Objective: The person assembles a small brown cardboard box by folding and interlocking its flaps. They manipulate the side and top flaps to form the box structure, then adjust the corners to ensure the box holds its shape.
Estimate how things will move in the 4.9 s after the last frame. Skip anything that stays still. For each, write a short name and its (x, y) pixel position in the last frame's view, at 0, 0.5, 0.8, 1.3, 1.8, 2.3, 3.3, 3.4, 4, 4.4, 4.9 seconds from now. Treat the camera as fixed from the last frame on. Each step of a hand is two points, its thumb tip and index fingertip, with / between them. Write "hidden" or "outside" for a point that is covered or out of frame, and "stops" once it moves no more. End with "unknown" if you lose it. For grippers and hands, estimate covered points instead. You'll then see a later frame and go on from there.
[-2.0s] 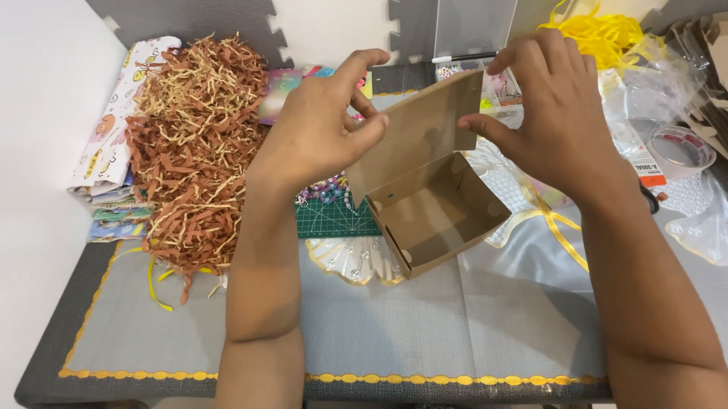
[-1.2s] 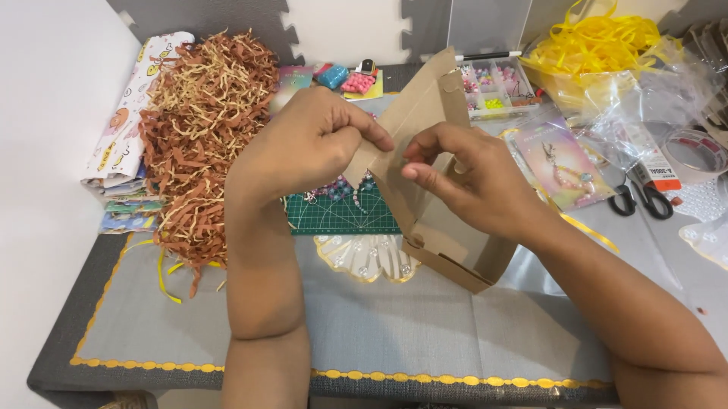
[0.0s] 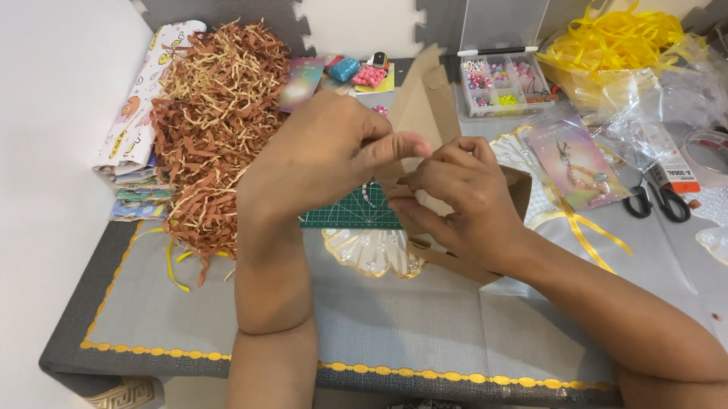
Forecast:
small brown cardboard box: (444, 182) (424, 164) (431, 153) (418, 153) (420, 152) (414, 161) (417, 159) (418, 163) (494, 165) (478, 159) (453, 126)
left hand: (430, 143)/(347, 161) (425, 127)/(405, 136) (424, 145)/(408, 149) (375, 167)/(360, 187) (382, 171)/(399, 179) (395, 156)/(400, 168) (443, 174)/(425, 107) (439, 140)/(414, 66) (460, 185)/(461, 178) (444, 168)/(420, 164) (385, 100)/(421, 98)
right hand: (394, 198)/(407, 196) (416, 157)/(424, 158) (433, 169)/(439, 185) (422, 182)/(422, 190) (414, 177)/(429, 194) (419, 162)/(422, 174) (428, 162)/(443, 131) (442, 160)/(439, 137) (593, 67)/(615, 15) (568, 43)/(581, 13) (497, 99)/(519, 43)

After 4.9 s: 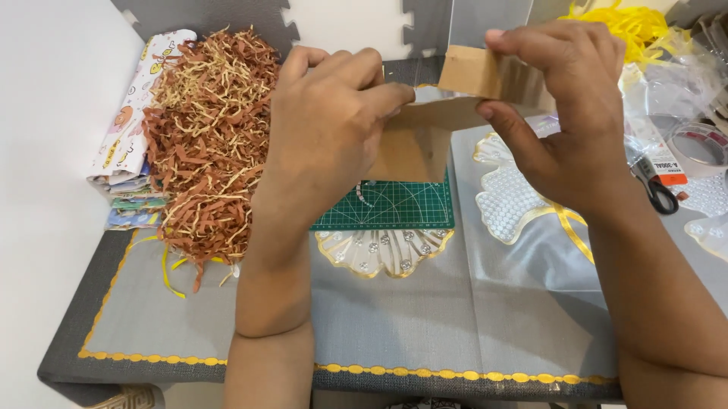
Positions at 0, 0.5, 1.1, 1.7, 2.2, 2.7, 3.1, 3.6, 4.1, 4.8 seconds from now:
small brown cardboard box: (438, 125) (432, 169) (425, 193) (450, 178) (446, 171) (448, 171) (444, 177) (444, 174) stops
left hand: (372, 102)/(406, 99) (448, 179)/(421, 177) (453, 185)/(456, 177) (474, 173)/(461, 179) (505, 191)/(495, 188) (508, 197)/(495, 193) (508, 200)/(498, 195) (498, 190)/(498, 186) (497, 190)/(489, 192) (503, 195)/(516, 187)
right hand: (480, 97)/(497, 42) (483, 140)/(480, 122) (467, 178)/(457, 160) (480, 194)/(495, 184) (525, 194)/(569, 186) (523, 203)/(574, 187) (522, 202)/(570, 188) (516, 203)/(557, 201) (520, 197)/(533, 196) (520, 204)/(530, 204)

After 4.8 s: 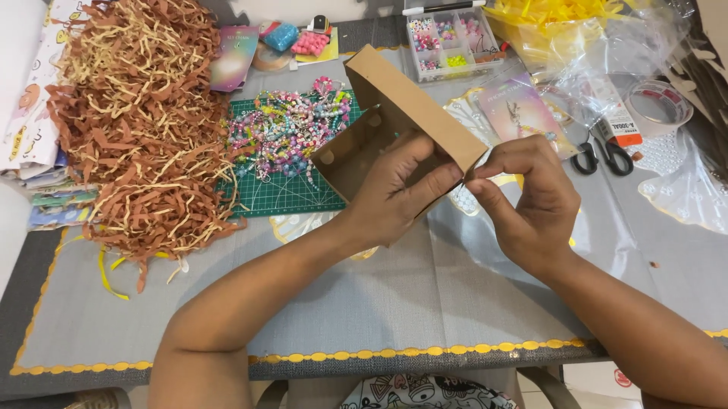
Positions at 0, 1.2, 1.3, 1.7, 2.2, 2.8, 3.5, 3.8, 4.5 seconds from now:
small brown cardboard box: (396, 142) (413, 136) (414, 136) (415, 133) (443, 134) (418, 171) (415, 181) (419, 183) (417, 195)
left hand: (454, 168)/(469, 158) (459, 170)/(459, 164) (456, 170)/(449, 174) (443, 155)/(422, 166) (380, 94)/(367, 80) (339, 136)/(347, 128) (359, 149)/(370, 158) (361, 151)/(369, 165) (351, 145)/(367, 137)
right hand: (474, 175)/(484, 175) (453, 182)/(479, 162) (449, 186)/(476, 161) (428, 200)/(464, 143) (492, 147)/(494, 124) (487, 141)/(472, 115) (464, 156)/(470, 165) (465, 152)/(468, 159) (491, 146)/(503, 151)

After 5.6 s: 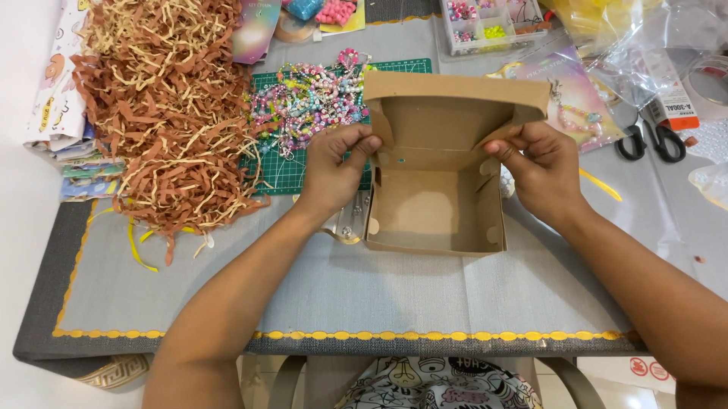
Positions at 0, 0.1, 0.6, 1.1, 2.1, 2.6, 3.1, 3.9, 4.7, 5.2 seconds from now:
small brown cardboard box: (440, 165) (439, 159) (431, 144) (442, 157) (443, 156) (434, 155) (445, 162) (439, 166) (452, 154) (448, 145)
left hand: (375, 135)/(383, 146) (373, 133)/(382, 142) (375, 129)/(380, 120) (384, 151)/(389, 132) (373, 141)/(377, 136) (366, 136)/(365, 140) (383, 141)/(385, 145) (392, 152)/(374, 144) (396, 153)/(380, 123) (383, 142)/(376, 117)
right hand: (485, 142)/(489, 143) (490, 137)/(487, 133) (471, 165)/(482, 108) (485, 152)/(497, 117) (483, 152)/(496, 114) (512, 133)/(487, 117) (492, 136)/(492, 136) (500, 139)/(501, 139) (490, 144)/(513, 120) (497, 137)/(519, 105)

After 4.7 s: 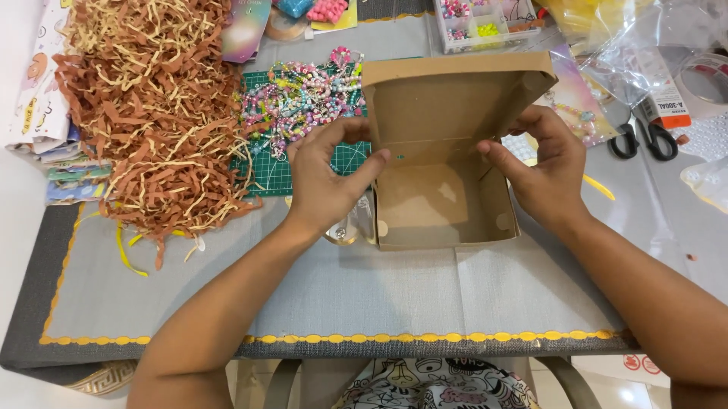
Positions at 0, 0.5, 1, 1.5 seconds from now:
small brown cardboard box: (446, 155) (442, 145) stops
left hand: (389, 154)/(372, 124) (375, 142)/(368, 118) (386, 148)/(371, 119) (380, 141)/(370, 123)
right hand: (484, 144)/(506, 119) (491, 137)/(512, 104) (491, 133)/(512, 98) (503, 130)/(502, 98)

